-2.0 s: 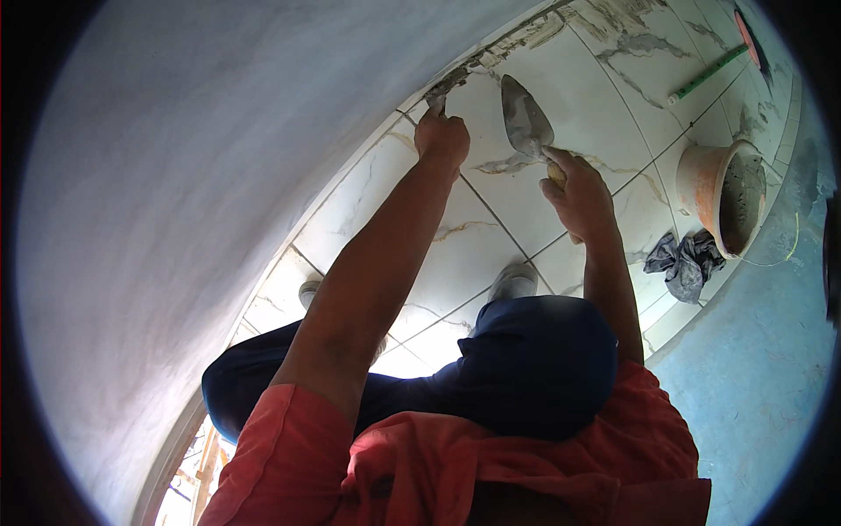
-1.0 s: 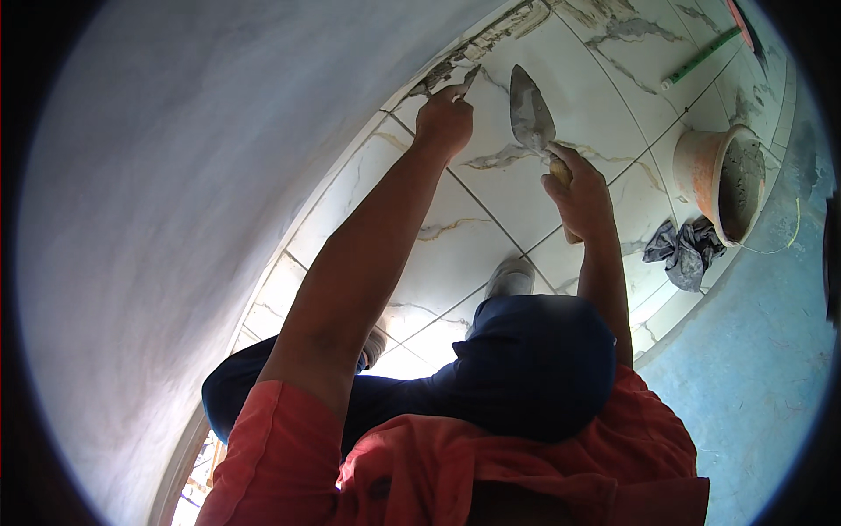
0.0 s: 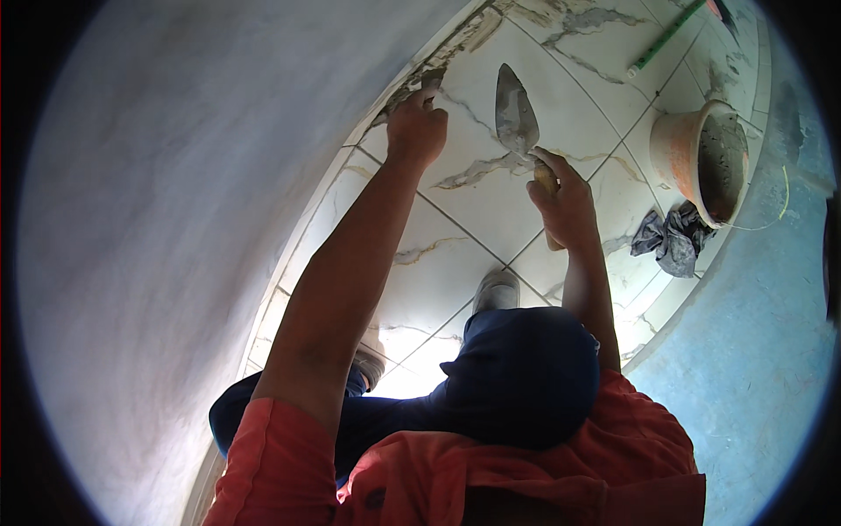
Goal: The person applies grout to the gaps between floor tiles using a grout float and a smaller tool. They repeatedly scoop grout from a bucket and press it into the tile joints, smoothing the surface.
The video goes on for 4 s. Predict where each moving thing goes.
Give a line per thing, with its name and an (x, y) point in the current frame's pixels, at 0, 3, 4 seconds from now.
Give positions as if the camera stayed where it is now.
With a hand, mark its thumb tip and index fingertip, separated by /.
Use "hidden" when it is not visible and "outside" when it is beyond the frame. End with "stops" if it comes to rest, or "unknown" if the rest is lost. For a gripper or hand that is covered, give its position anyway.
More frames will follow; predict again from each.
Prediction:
pointed trowel with wooden handle: (528, 149) (699, 227) (699, 227)
small putty knife: (431, 84) (443, 74) (406, 117)
left hand: (433, 111)/(430, 93) (238, 451)/(228, 405) (224, 458)/(211, 417)
right hand: (535, 185)/(538, 152) (453, 95)/(456, 76) (394, 142)/(403, 125)

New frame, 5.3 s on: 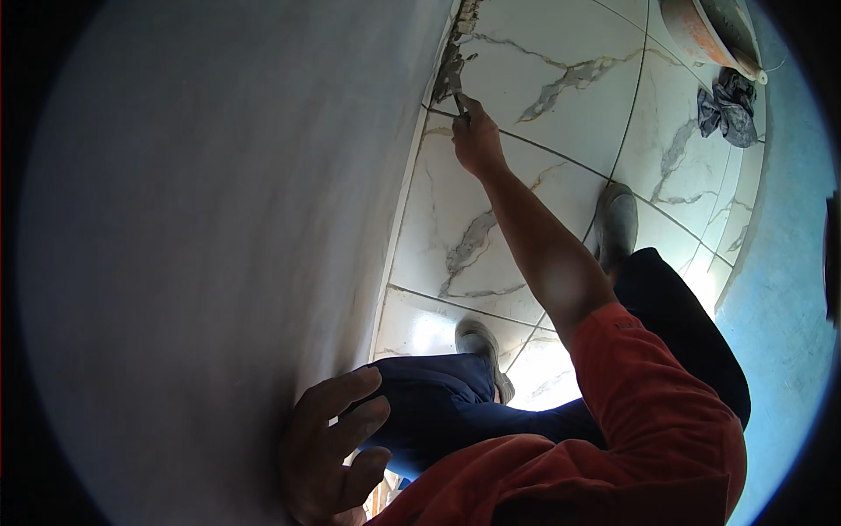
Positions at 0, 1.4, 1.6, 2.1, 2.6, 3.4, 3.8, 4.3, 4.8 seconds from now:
small putty knife: (460, 103) (471, 85) (467, 75) (470, 68) (468, 51) (469, 25) (469, 18) (476, 36) (481, 30)
left hand: (399, 461)/(377, 398) (409, 441)/(379, 391) (411, 441)/(381, 391) (400, 438)/(383, 389) (403, 436)/(386, 384) (396, 438)/(391, 383) (403, 437)/(383, 383) (404, 432)/(381, 379) (404, 431)/(380, 376)
right hand: (459, 122)/(460, 97) (495, 101)/(473, 84) (487, 93)/(466, 76) (489, 80)/(469, 66) (492, 59)/(474, 54) (500, 35)/(484, 28) (501, 27)/(479, 22) (497, 43)/(477, 36) (506, 42)/(488, 31)

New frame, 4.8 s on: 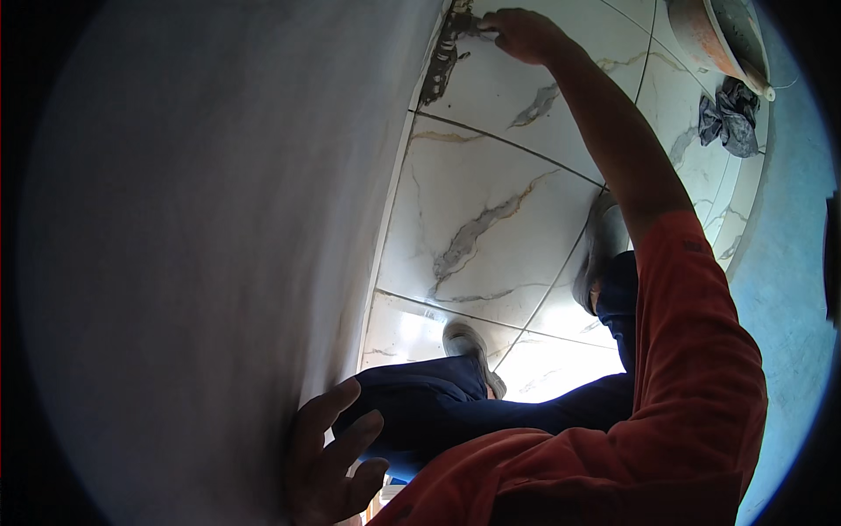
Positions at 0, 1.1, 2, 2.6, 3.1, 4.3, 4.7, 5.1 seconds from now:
small putty knife: (474, 25) (480, 6) (424, 119) (466, 109) (459, 115) (471, 109) (454, 104) (442, 104)
left hand: (393, 463)/(368, 414) (401, 459)/(370, 407) (408, 474)/(392, 418) unknown
right hand: (502, 39)/(482, 26) (503, 21)/(488, 10) (465, 140)/(462, 138) (487, 128)/(471, 111) (491, 134)/(472, 112) (502, 123)/(488, 110) (484, 119)/(470, 106) (462, 116)/(452, 107)

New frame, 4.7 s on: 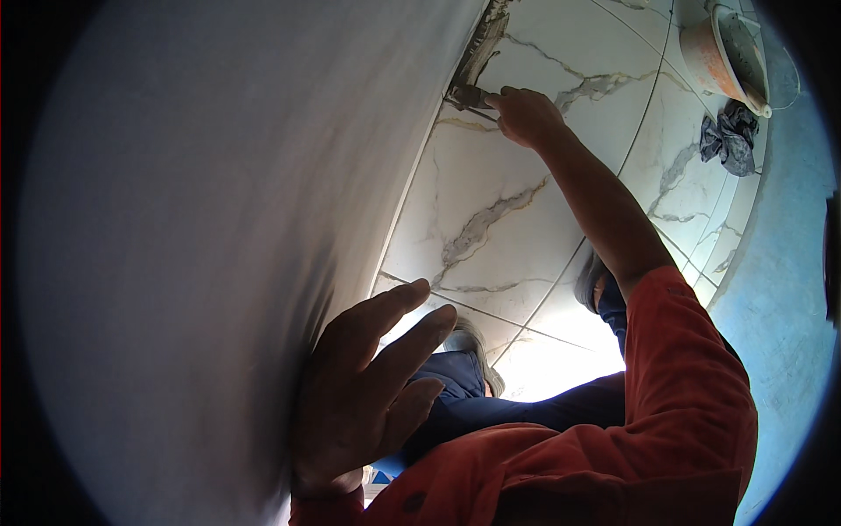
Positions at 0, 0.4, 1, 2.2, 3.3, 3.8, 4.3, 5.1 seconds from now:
right hand: (505, 114)/(493, 101) (485, 108)/(476, 100) (480, 117)/(477, 118) (497, 109)/(491, 104) (497, 121)/(482, 106) (498, 115)/(484, 98) (491, 121)/(479, 106) (490, 119)/(479, 104)

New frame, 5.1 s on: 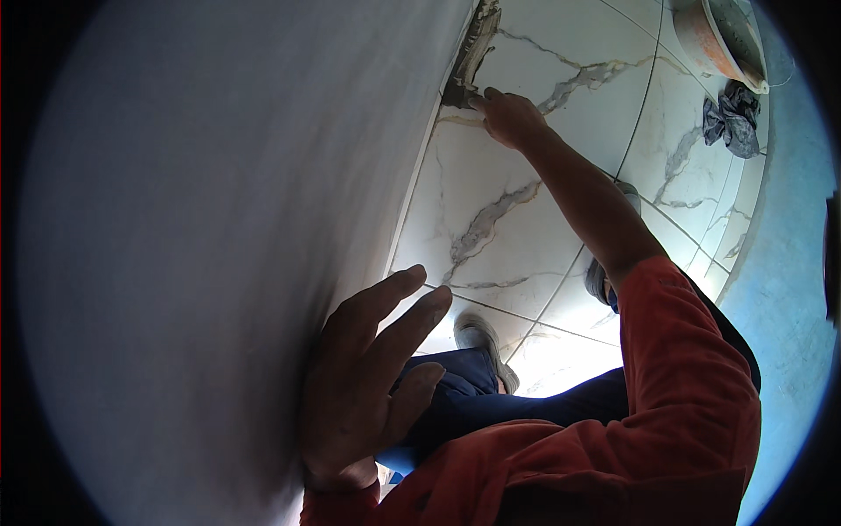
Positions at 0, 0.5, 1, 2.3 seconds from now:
small putty knife: (468, 99) (465, 91) (474, 84) (478, 56)
right hand: (489, 115)/(476, 101) (491, 111)/(475, 93) (495, 102)/(481, 83) (505, 70)/(485, 56)

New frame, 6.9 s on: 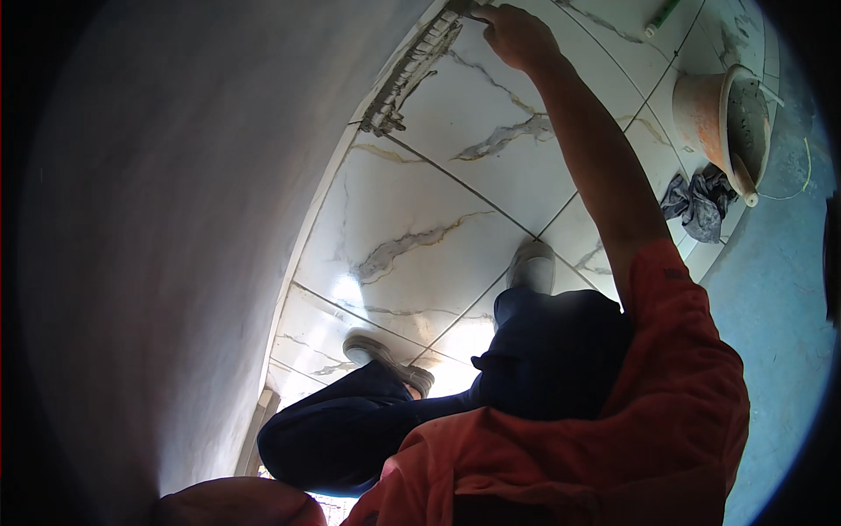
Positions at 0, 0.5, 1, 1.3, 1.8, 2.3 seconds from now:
small putty knife: (467, 9) (482, 12) outside outside outside outside
right hand: (492, 31)/(480, 14) (502, 28)/(490, 12) (510, 8)/outside (512, 8)/(506, 1) (518, 5)/outside outside

